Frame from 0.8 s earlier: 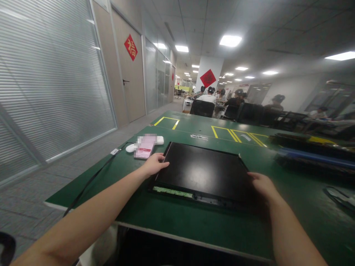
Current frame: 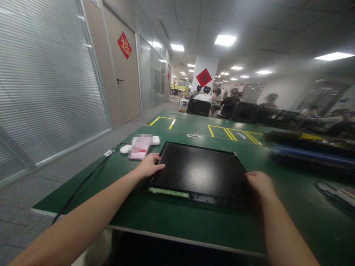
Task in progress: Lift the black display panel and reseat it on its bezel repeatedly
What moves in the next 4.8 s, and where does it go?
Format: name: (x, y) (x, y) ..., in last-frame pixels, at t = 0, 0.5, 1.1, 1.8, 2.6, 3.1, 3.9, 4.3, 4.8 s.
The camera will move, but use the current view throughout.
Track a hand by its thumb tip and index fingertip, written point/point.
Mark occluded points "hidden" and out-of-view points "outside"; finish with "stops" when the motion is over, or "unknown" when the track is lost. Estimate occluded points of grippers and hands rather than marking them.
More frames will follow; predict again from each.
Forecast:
left hand: (165, 166)/(164, 163) (164, 166)/(163, 162) (164, 166)/(162, 162) (165, 167)/(163, 163) (165, 166)/(163, 162) (166, 167)/(163, 164) (165, 168)/(166, 161) (164, 186)/(174, 170) (164, 188)/(175, 172)

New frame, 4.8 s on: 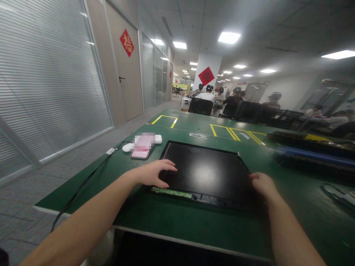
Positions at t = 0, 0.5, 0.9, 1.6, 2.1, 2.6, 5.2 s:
left hand: (167, 188)/(178, 172) (169, 184)/(177, 166) (164, 163)/(168, 155) (164, 159)/(167, 149) (169, 159)/(166, 150) (169, 157)/(169, 147) (175, 171)/(177, 162)

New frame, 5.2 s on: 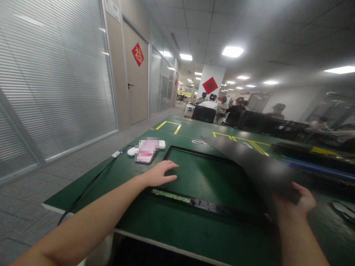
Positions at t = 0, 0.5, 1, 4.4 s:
left hand: (177, 177)/(180, 168) (176, 185)/(179, 171) (176, 185)/(179, 172) (173, 159)/(174, 158)

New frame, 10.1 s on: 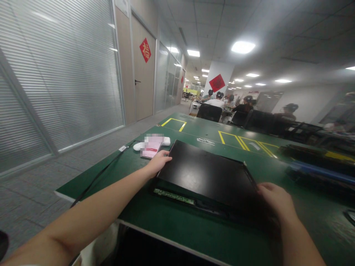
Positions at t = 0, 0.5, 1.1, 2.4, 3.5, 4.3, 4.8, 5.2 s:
left hand: (172, 159)/(172, 154) (173, 160)/(174, 154) (175, 158)/(176, 152) (166, 163)/(172, 163) (167, 161)/(171, 163) (168, 161)/(170, 162) (173, 166)/(169, 164) (174, 168)/(172, 157)

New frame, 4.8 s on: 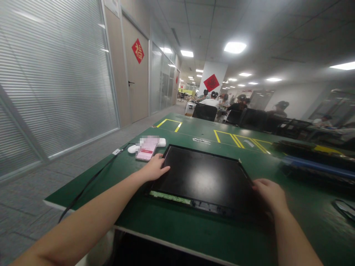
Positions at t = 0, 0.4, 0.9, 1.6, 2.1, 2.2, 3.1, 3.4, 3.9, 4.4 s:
left hand: (170, 167)/(166, 165) (171, 170)/(169, 158) (166, 190)/(177, 173) (163, 191)/(180, 176) (164, 190)/(180, 177) (167, 190)/(178, 175) (161, 165)/(171, 164) (160, 165)/(171, 164) (158, 166)/(173, 164) (159, 166)/(170, 161)
right hand: (256, 182)/(253, 184) (256, 182)/(253, 184) (243, 183)/(238, 178) (244, 184)/(238, 180) (243, 184)/(238, 181) (243, 184)/(238, 181) (254, 191)/(246, 184) stops

